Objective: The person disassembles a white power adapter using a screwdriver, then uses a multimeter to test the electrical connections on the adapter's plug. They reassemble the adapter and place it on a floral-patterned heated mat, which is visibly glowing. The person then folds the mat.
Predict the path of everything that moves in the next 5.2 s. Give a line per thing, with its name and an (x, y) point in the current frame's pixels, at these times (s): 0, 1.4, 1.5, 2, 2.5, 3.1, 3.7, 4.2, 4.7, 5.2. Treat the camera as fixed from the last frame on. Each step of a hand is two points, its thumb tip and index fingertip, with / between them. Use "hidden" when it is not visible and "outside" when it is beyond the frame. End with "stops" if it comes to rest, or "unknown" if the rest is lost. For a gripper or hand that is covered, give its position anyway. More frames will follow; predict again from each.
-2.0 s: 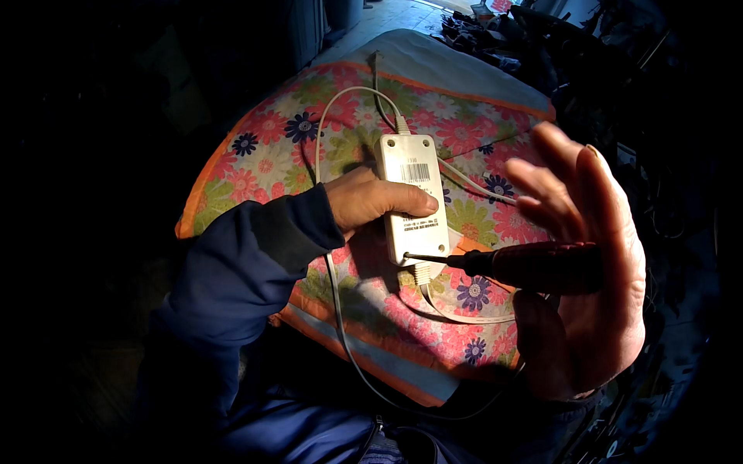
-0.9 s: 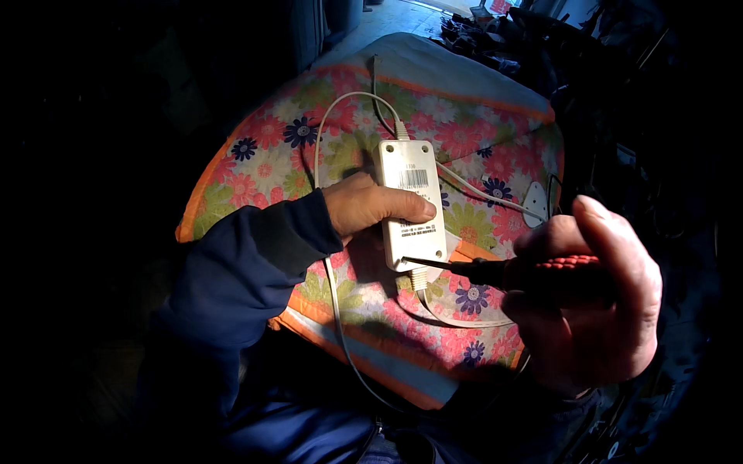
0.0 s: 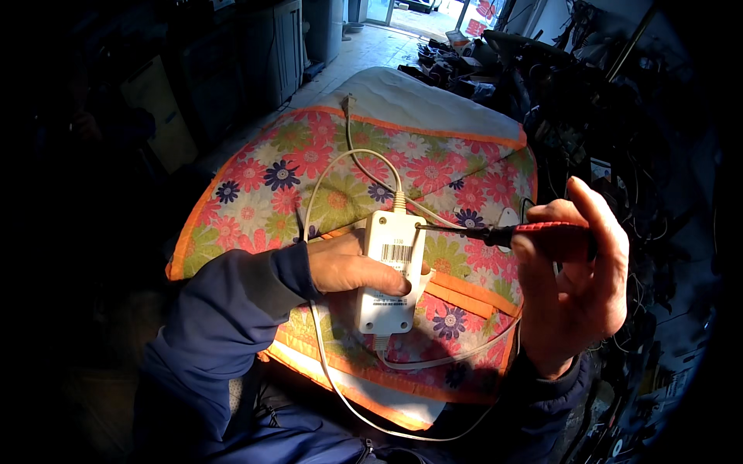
red-handled screwdriver: (513, 237) (507, 248) (508, 250) (520, 237) (494, 247) (491, 264) (489, 267) (489, 266) (489, 269) (517, 248)
left hand: (407, 292)/(427, 268) (402, 296)/(422, 273) (402, 296)/(422, 274) (406, 292)/(416, 282) (407, 292)/(409, 288) (406, 299)/(406, 290) (408, 302)/(405, 293) (412, 299)/(407, 292) (407, 299)/(409, 289) (407, 299)/(423, 276)
right hand: (513, 242)/(577, 178) (502, 262)/(555, 181) (503, 254)/(564, 181) (533, 242)/(573, 216) (486, 253)/(533, 222) (497, 277)/(572, 176) (507, 272)/(561, 187) (465, 292)/(532, 208) (478, 283)/(521, 255) (530, 247)/(556, 225)

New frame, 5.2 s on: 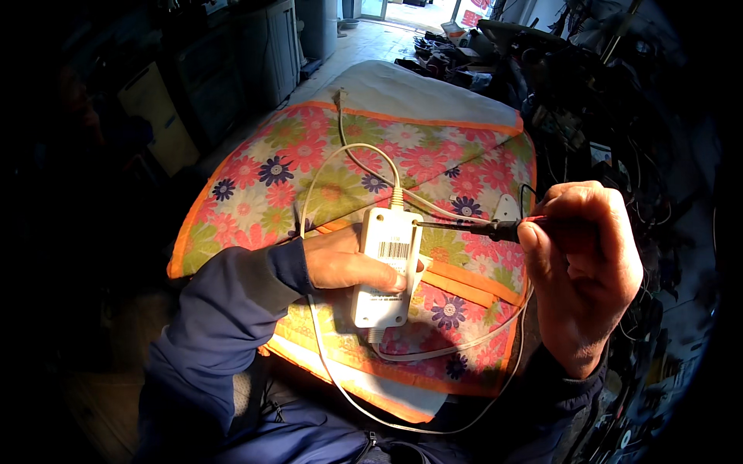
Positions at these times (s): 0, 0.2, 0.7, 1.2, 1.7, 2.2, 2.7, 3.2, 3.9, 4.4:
white heated-mat controller (adapter box): (388, 267) (390, 268) (391, 270) (390, 265) (394, 271) (387, 246) (387, 243) (390, 245) (383, 243) (382, 241)
red-handled screwdriver: (511, 232) (508, 229) (500, 240) (483, 243) (475, 253) (461, 315) (427, 333) (491, 317) (475, 299) (480, 308)
left hand: (404, 289)/(421, 266) (404, 287)/(421, 268) (404, 288)/(419, 275) (402, 286)/(416, 264) (406, 288)/(406, 280) (402, 260)/(414, 247) (398, 258)/(408, 244) (404, 259)/(415, 244) (399, 251)/(411, 240) (399, 248)/(411, 240)
right hand: (525, 231)/(550, 207) (518, 231)/(542, 208) (513, 255)/(525, 231) (493, 256)/(514, 230) (489, 274)/(504, 244) (486, 334)/(502, 304) (419, 341)/(455, 324) (513, 318)/(532, 302) (497, 302)/(512, 282) (496, 321)/(513, 307)

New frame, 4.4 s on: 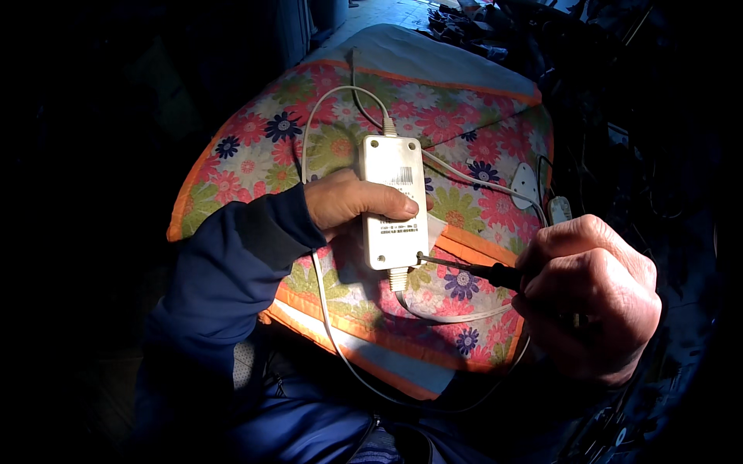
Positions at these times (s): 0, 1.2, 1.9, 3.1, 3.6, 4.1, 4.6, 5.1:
white heated-mat controller (adapter box): (395, 202) (394, 202) (389, 207) (397, 205) (395, 199) (386, 199) (364, 201) (372, 201)
red-handled screwdriver: (504, 275) (501, 274) (615, 215) (572, 289) stops
left hand: (412, 208)/(424, 203) (411, 210)/(424, 204) (407, 216)/(417, 201) (413, 216)/(422, 208) (414, 214)/(419, 199) (408, 209)/(415, 191) (390, 214)/(401, 182) (395, 213)/(407, 180)
right hand: (518, 292)/(540, 275) (517, 292)/(539, 268) (635, 238)/(655, 202) (429, 269)/(430, 256) (509, 406)/(515, 405) (501, 252)/(507, 238) (482, 237)/(489, 232) (607, 338)/(609, 340)

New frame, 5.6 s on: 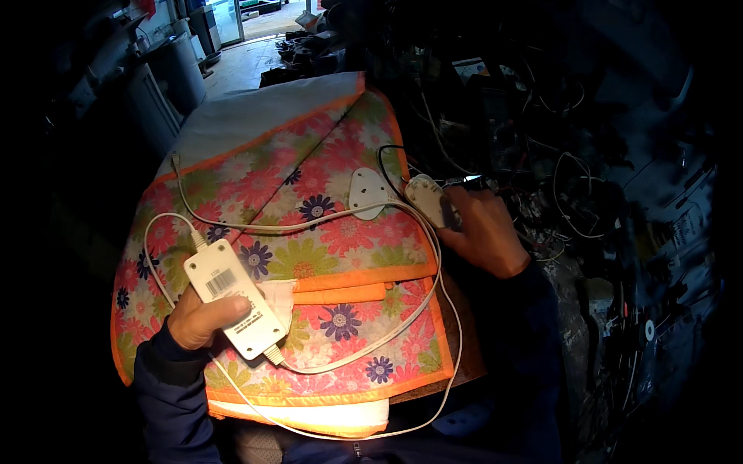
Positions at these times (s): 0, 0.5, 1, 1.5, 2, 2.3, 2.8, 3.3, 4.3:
white heated-mat controller (adapter box): (236, 299) (215, 297) (189, 252) (283, 267) (276, 270) (276, 270) (295, 254) (308, 231) (299, 237)
small white power strip: (430, 200) (532, 197) (532, 209) stops
left hand: (241, 302)/(253, 281) (221, 296)/(238, 283) (175, 261)/(194, 234) (268, 291)/(272, 301) (187, 174)/(171, 184) (202, 188)/(187, 192) (205, 173)/(200, 170) (206, 179)/(205, 173) (239, 210)/(263, 213)
right hand: (445, 229)/(451, 197) (538, 196)/(550, 170) (437, 243)/(442, 227) (440, 233)/(438, 217) (434, 227)/(435, 218) (432, 226)/(434, 212) (295, 310)/(287, 267) (322, 265)/(316, 243) (314, 276)/(304, 253)

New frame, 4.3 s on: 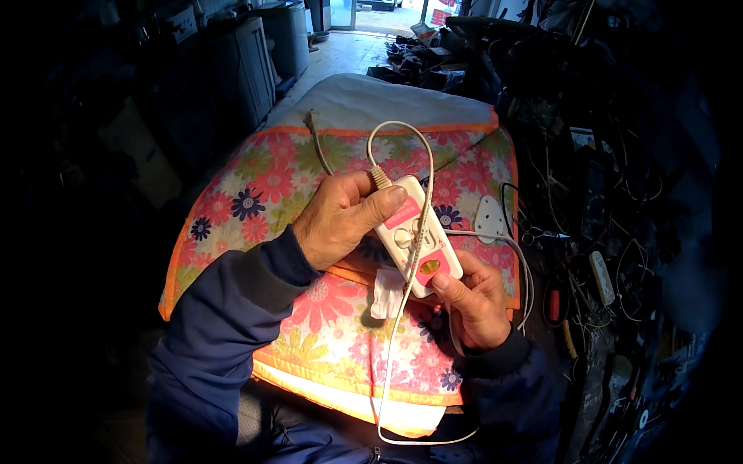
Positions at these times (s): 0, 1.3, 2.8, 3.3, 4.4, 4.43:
white heated-mat controller (adapter box): (413, 235) (415, 233) (389, 201) (337, 214) (325, 112) (324, 111)
left hand: (402, 193)/(408, 203) (405, 227)/(407, 204) (371, 213)/(388, 147) (316, 215)/(340, 171) (304, 123)/(299, 97) (302, 122)/(296, 97)
right hand: (437, 276)/(426, 253) (441, 269)/(427, 250) (497, 329)/(494, 326) (610, 242)/(610, 239) (367, 225)/(371, 209) (362, 234)/(365, 220)

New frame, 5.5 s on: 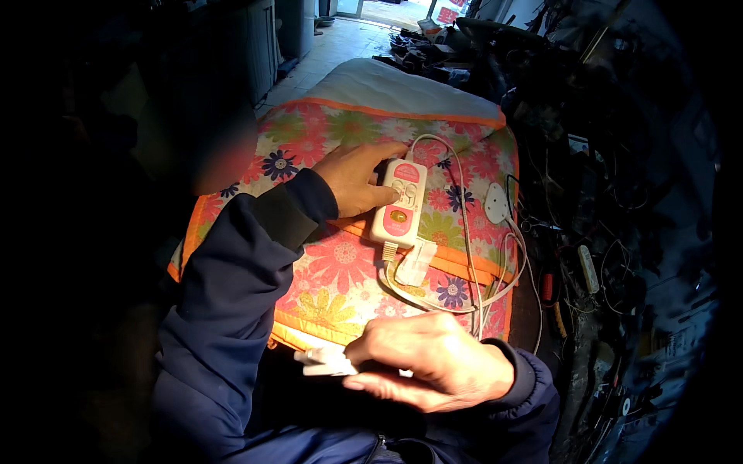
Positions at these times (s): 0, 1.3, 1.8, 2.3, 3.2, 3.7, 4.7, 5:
small white power strip: (587, 268) (587, 268) (587, 268) (587, 268) (587, 268) (589, 262) (638, 292) (635, 306)
white power plug with cord: (327, 362) (55, 218) hidden hidden (293, 126) (291, 117) (303, 116) (303, 115)
left hand: (390, 192)/(398, 151) (51, 230)/(69, 237) unknown
right hand: (356, 372)/(356, 353) (459, 350)/(486, 330) (574, 289)/(571, 269) (522, 273)/(534, 263) (589, 218)/(588, 217) (597, 273)/(599, 270) (615, 302)/(624, 298) (565, 284)/(573, 278)

